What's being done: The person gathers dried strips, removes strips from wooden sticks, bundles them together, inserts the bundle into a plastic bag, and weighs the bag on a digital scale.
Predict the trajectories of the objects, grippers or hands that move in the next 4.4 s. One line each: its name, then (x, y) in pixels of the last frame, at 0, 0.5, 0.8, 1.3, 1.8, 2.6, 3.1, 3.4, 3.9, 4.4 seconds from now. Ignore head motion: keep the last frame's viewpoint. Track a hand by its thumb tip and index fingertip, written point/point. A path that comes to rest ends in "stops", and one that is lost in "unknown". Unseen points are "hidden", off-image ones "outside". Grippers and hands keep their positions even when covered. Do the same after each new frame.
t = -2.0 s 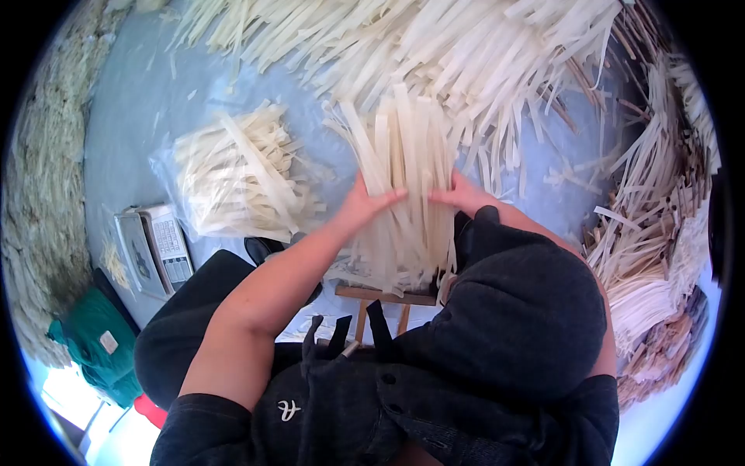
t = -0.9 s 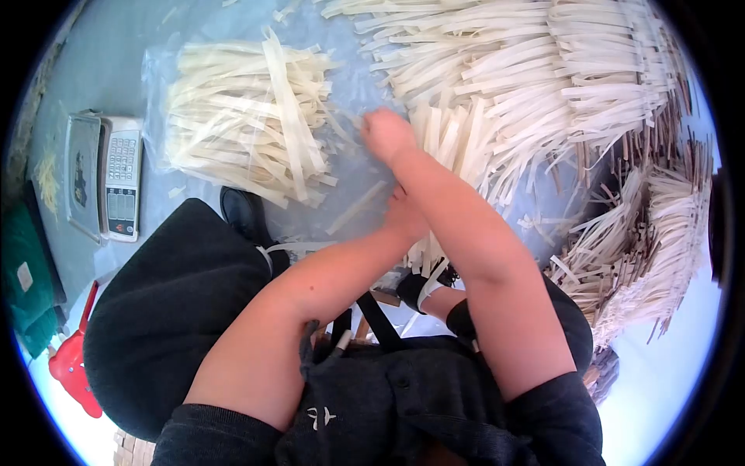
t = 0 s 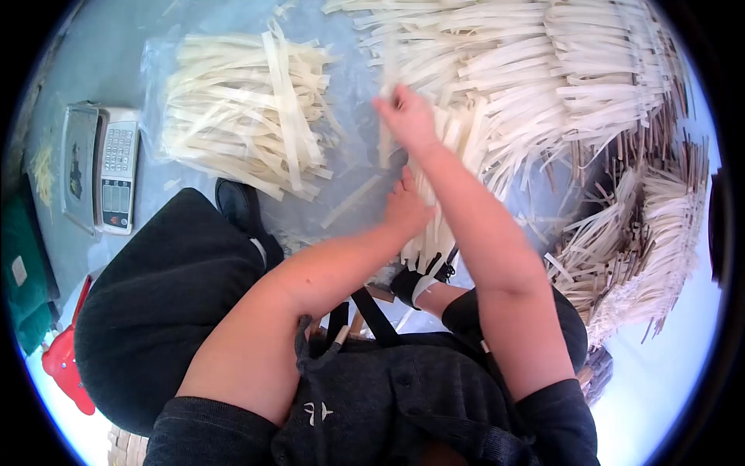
large bundle of pale dried strips: (440, 175) (412, 181) (391, 171) stops
small handful of pale strips: (285, 105) (285, 105) (285, 105) (285, 105) (285, 105) (285, 105) (285, 105) (285, 105) (285, 105) (290, 83)
single pale dried strip: (350, 202) (350, 202) (350, 202) (330, 276) (340, 295) (402, 285) (342, 155) (321, 69) outside outside
left hand: (435, 209)/(417, 172) (393, 209)/(371, 183) (359, 220)/(347, 207) (331, 253)/(321, 241) (330, 291)/(323, 288) (464, 287)/(452, 289) (395, 220)/(385, 185) (67, 186)/(107, 80) (240, 115)/(238, 86) (254, 129)/(270, 95)
right hand: (377, 105)/(387, 102) (468, 206)/(452, 189) (501, 343)/(495, 318) (518, 356)/(524, 324) (520, 373)/(526, 346) (562, 323)/(585, 278) (505, 321)/(510, 275) (446, 289)/(455, 217) (279, 95)/(316, 69) (288, 101)/(302, 88)

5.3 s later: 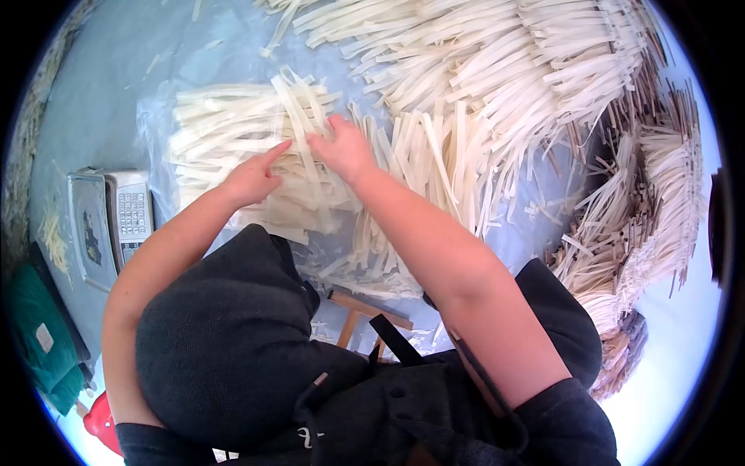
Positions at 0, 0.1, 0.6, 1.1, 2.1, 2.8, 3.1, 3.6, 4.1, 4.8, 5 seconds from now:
large bundle of pale dried strips: (405, 181) (405, 181) (405, 181) (391, 197) (373, 195) (373, 194) (376, 194) (376, 206) (363, 213) (397, 211) (440, 239)
small handful of pale strips: (306, 128) (306, 131) (352, 122) (424, 169) hidden hidden hidden hidden hidden hidden hidden
left hand: (278, 183)/(288, 145) (280, 181)/(292, 145) (277, 177)/(285, 148) (404, 177)/(365, 168) (391, 179)/(348, 163) (393, 191)/(345, 166) (398, 197)/(353, 172) (395, 198)/(347, 170) (385, 203)/(346, 172) (462, 254)/(441, 197) (556, 358)/(549, 259)
right hand: (312, 143)/(324, 126) (308, 150)/(321, 127) (347, 159)/(358, 128) (423, 180)/(447, 155) (429, 185)/(433, 169) (429, 157)/(427, 151) (379, 122)/(382, 122) (403, 132)/(402, 128) (387, 189)/(389, 191) (477, 248)/(436, 186) (568, 409)/(542, 225)

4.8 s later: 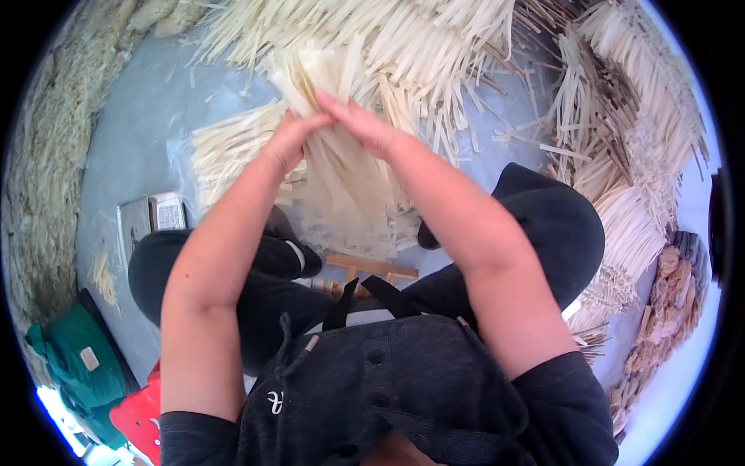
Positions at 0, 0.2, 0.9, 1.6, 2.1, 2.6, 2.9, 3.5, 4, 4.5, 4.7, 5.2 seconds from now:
large bundle of pale dried strips: (335, 146) (320, 128) (339, 104) (325, 94) (319, 96) (317, 104) (318, 105) (330, 86) (333, 79) (332, 70) stops
left hand: (331, 114)/(323, 102) (318, 76)/(314, 59) (319, 42)/(334, 49) (328, 42)/(344, 47) (325, 45)/(342, 46) (329, 52)/(337, 58) (333, 54)/(333, 55) (325, 69)/(342, 43) (365, 111)/(338, 49) (379, 120)/(319, 34) (373, 100)/(313, 29) (384, 120)/(321, 38)
right hand: (321, 97)/(328, 103) (308, 72)/(332, 59) (310, 124)/(365, 48) (311, 130)/(352, 53) (315, 128)/(356, 45) (313, 140)/(351, 62) (307, 138)/(351, 69) (334, 87)/(328, 57) (339, 60)/(328, 56) (334, 60)/(331, 43) (338, 60)/(331, 48) (325, 68)/(328, 48)

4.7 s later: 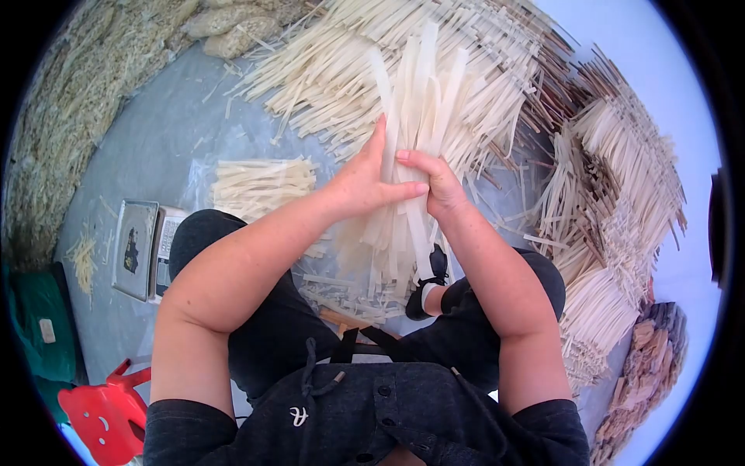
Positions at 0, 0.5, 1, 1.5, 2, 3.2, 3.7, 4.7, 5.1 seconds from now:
large bundle of pale dried strips: (407, 163) (406, 164) (405, 165) (357, 174) (316, 192) (279, 199) (225, 211) stops
clear plastic bag of strips: (250, 189) (250, 189) (250, 189) (250, 195) (245, 199) (228, 208) (250, 210) (237, 195) (237, 195)
left hand: (422, 190)/(384, 119) (425, 205)/(387, 128) (375, 139)/(356, 104) (271, 184)/(270, 190) (259, 193)/(262, 194) (249, 180)/(250, 176) (207, 227)/(205, 221) (145, 433)/(136, 441) (147, 437)/(142, 456)
right hand: (402, 153)/(392, 138) (393, 157)/(390, 138) (399, 157)/(390, 142) (338, 174)/(345, 159) (308, 197)/(315, 169) (259, 201)/(252, 187) (296, 202)/(285, 181) (462, 221)/(459, 224) (442, 211)/(440, 215)

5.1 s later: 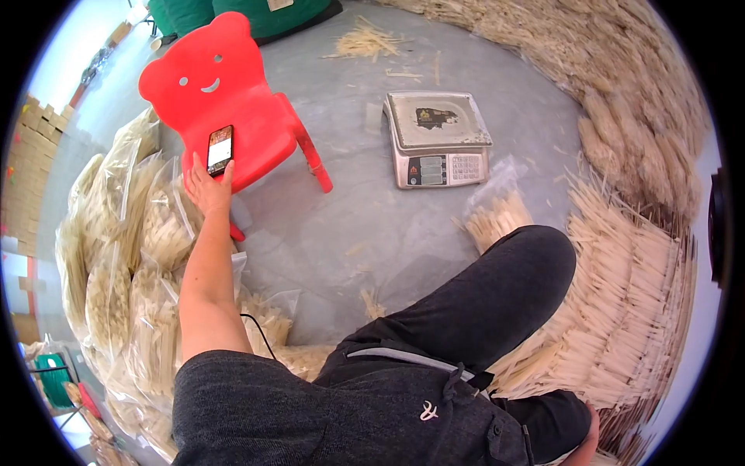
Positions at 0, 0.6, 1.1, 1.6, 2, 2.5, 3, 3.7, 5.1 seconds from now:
left hand: (233, 163)/(195, 153) (237, 166)/(192, 163) (329, 163)/(312, 139) (529, 205)/(528, 189) (505, 189)/(489, 180) (499, 200)/(488, 189) (541, 204)/(535, 196) (605, 349)/(604, 335) (523, 345)/(517, 339)
right hand: (582, 402)/(573, 401) (581, 406)/(570, 405) (585, 415)/(576, 414) (601, 360)/(593, 359) (549, 311)/(536, 316) (553, 308)/(548, 311) (601, 341)/(597, 338) (577, 386)/(576, 383) (534, 408)/(538, 408)

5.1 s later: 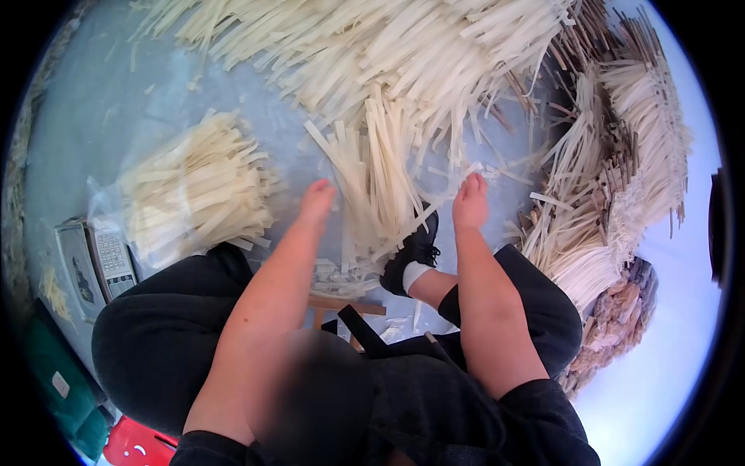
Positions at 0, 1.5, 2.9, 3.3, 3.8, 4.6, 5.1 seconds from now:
bundle of pale dried strips: (378, 181) (347, 218) (352, 228) (353, 226) (353, 233) (327, 232) (343, 218)
left hand: (334, 188)/(327, 183) (344, 209)/(309, 189) (343, 217)/(310, 185) (341, 218)/(308, 187) (339, 218)/(309, 186) (324, 210)/(308, 201) (303, 140)/(321, 125)
right hand: (466, 183)/(472, 172) (289, 130)/(295, 121) (317, 173)/(323, 168) (368, 159)/(372, 165) (342, 156)/(347, 154) (322, 227)/(328, 208) (301, 236)/(356, 121)

